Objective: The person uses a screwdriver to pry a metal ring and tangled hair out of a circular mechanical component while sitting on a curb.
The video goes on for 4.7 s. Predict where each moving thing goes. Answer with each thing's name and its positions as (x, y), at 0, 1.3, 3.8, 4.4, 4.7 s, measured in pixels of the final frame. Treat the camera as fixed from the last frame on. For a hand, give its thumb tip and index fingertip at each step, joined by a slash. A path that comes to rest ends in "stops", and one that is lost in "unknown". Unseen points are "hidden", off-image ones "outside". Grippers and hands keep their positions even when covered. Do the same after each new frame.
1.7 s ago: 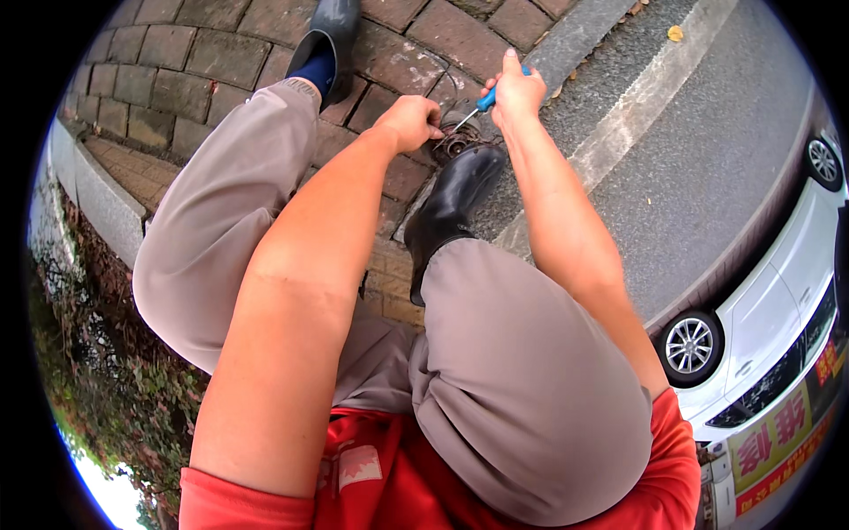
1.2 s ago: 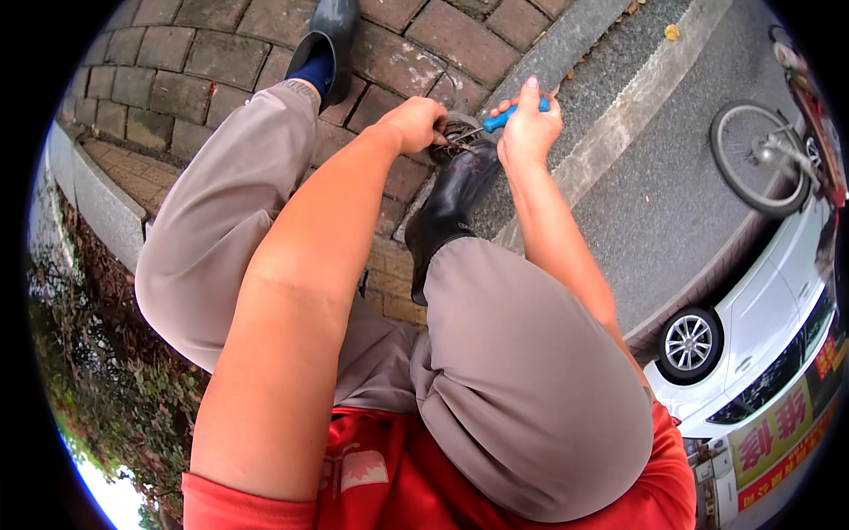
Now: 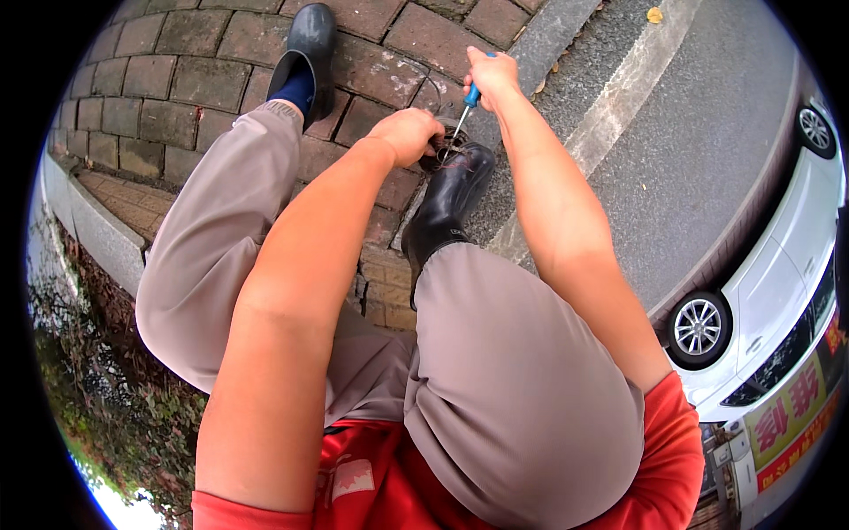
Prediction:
blue-handled screwdriver: (472, 97) (517, 113) (476, 227) hidden hidden
left hand: (425, 154)/(433, 143) (421, 145)/(433, 141) (440, 100)/(467, 69) (479, 136)/(481, 95) (452, 145)/(451, 111)
right hand: (469, 50)/(492, 54) (464, 142)/(456, 133) (486, 183)/(481, 185) (450, 142)/(454, 130) (492, 134)/(509, 124)

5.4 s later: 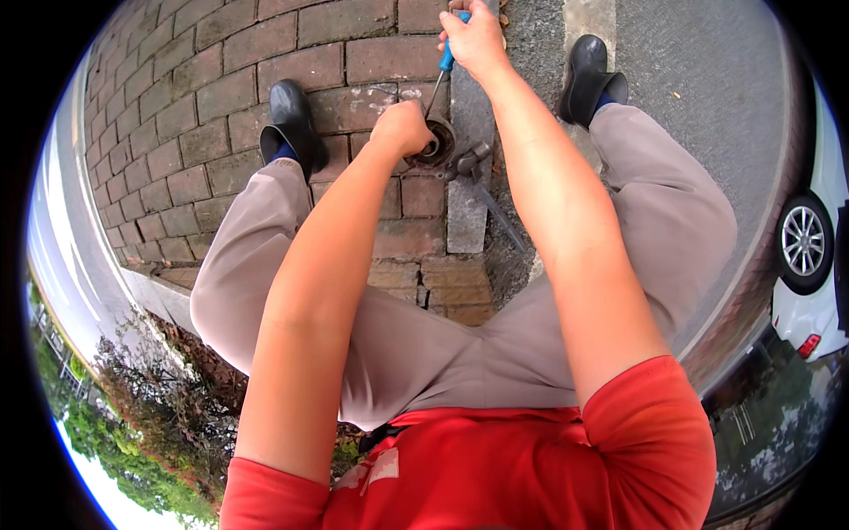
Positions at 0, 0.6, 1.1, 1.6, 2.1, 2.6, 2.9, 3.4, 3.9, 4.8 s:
blue-handled screwdriver: (446, 61) (445, 65) (429, 76) (439, 90) (433, 67) (454, 89) (462, 93) (467, 97) (442, 73) (503, 120)
left hand: (429, 133)/(412, 128) (421, 132)/(413, 130) (420, 127)/(413, 125) (420, 128)/(412, 126) (410, 129)/(415, 124) (415, 129)/(419, 122) (429, 134)/(428, 128) (428, 125)/(418, 122) (420, 121)/(411, 119) (430, 134)/(423, 126)
right hand: (444, 18)/(452, 8) (421, 19)/(435, 12) (405, 47)/(418, 33) (422, 50)/(440, 43) (412, 63)/(432, 49) (449, 49)/(468, 45) (465, 51)/(482, 50) (480, 56)/(495, 59) (434, 62)/(459, 50) (539, 95)/(546, 104)

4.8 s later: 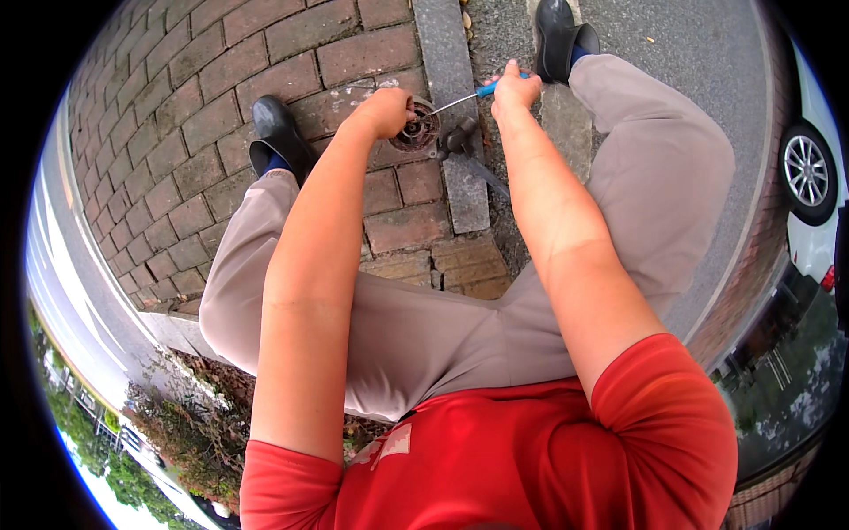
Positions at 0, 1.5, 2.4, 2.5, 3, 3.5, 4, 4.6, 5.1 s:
blue-handled screwdriver: (483, 91) (453, 153) (452, 161) (451, 162) (435, 163) (454, 180) (466, 125) (445, 141) (455, 154)
left hand: (413, 117)/(406, 111) (393, 103)/(374, 93) (422, 125)/(418, 131) (427, 125)/(420, 132) (450, 130)/(451, 129) (477, 117)/(466, 116) (458, 186)/(453, 162) (416, 117)/(392, 120) (418, 124)/(400, 123)
right hand: (513, 60)/(522, 69) (463, 166)/(472, 153) (459, 178)/(464, 163) (457, 176)/(461, 159) (433, 187)/(434, 186) (449, 190)/(460, 182) (448, 110)/(446, 124) (423, 147)/(426, 156) (451, 155)/(464, 161)

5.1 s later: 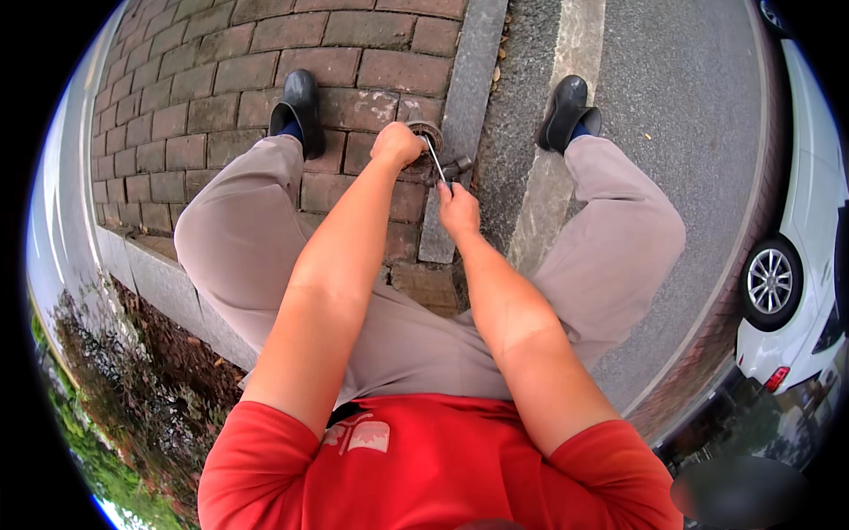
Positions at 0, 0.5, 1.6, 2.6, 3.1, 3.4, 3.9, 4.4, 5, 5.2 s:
blue-handled screwdriver: (444, 183) (446, 177) (446, 161) (432, 152) (434, 154) (461, 204) (447, 154) (445, 147) (447, 149) (452, 156)
left hand: (422, 146)/(406, 141) (415, 151)/(414, 144) (414, 141)/(409, 139) (419, 136)/(414, 140) (421, 135)/(412, 136) (419, 134)/(410, 132) (418, 139)/(412, 140) (414, 143)/(410, 144) (410, 155)/(405, 155) (404, 148)/(402, 154)
right hand: (441, 182)/(449, 192) (441, 176)/(450, 185) (442, 165)/(457, 178) (425, 154)/(439, 172) (430, 159)/(441, 174) (443, 196)/(450, 208) (435, 143)/(441, 158) (428, 137)/(432, 152) (432, 135)/(434, 153) (439, 147)/(441, 163)

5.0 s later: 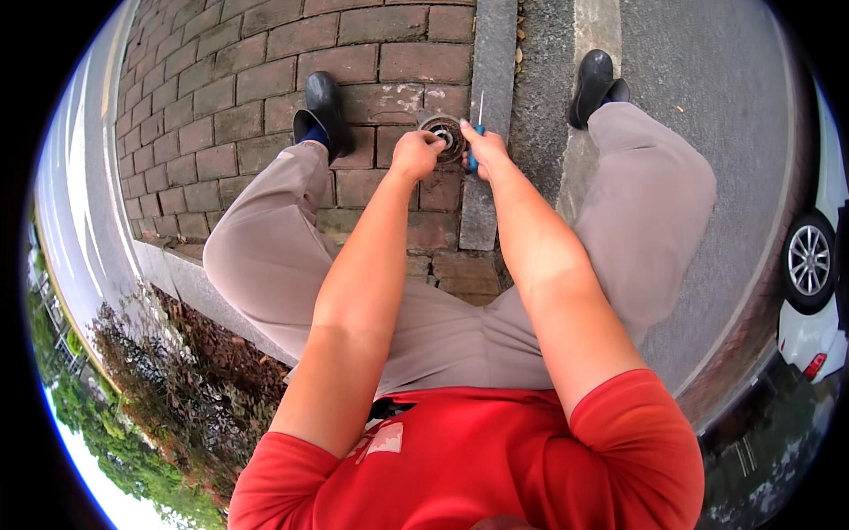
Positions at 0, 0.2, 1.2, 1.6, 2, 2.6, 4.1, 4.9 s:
blue-handled screwdriver: (478, 134) (483, 141) (466, 129) (491, 130) (474, 156) (451, 128) (456, 115) (468, 122)
left hand: (441, 143)/(435, 144) (433, 137)/(433, 143) (420, 137)/(412, 136) (429, 133)/(416, 128) (452, 145)/(443, 144) (428, 132)/(426, 133) (431, 122)/(432, 131) (450, 136)/(441, 135)
right hand: (461, 121)/(465, 139) (470, 133)/(474, 149) (448, 132)/(452, 136) (475, 135)/(483, 143) (471, 162)/(477, 158) (446, 126)/(459, 132) (449, 123)/(451, 116) (462, 132)/(462, 125)

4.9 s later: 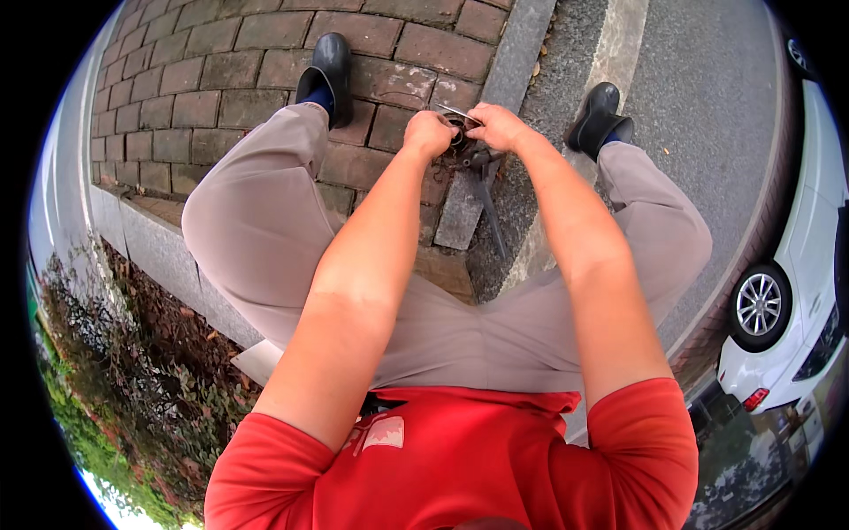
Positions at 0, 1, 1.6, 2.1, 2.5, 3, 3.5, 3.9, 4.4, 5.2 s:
blue-handled screwdriver: (478, 123) (505, 149) (491, 154) (498, 170) (485, 137) (478, 183) (482, 127) (487, 136) (515, 144) (496, 169)
left hand: (457, 133)/(448, 130) (458, 127)/(447, 127) (453, 124)/(444, 125) (460, 133)/(453, 133) (453, 121)/(448, 129) (450, 115)/(448, 128) (457, 134)/(451, 134) (459, 125)/(458, 128) stops
right hand: (469, 132)/(471, 125) (479, 134)/(477, 132) (467, 131)/(470, 136) (485, 142)/(477, 149) (465, 136)/(471, 131) (454, 155)/(458, 166) (468, 126)/(467, 120) (475, 141)/(480, 139) (483, 121)/(486, 131) (477, 142)/(478, 143)

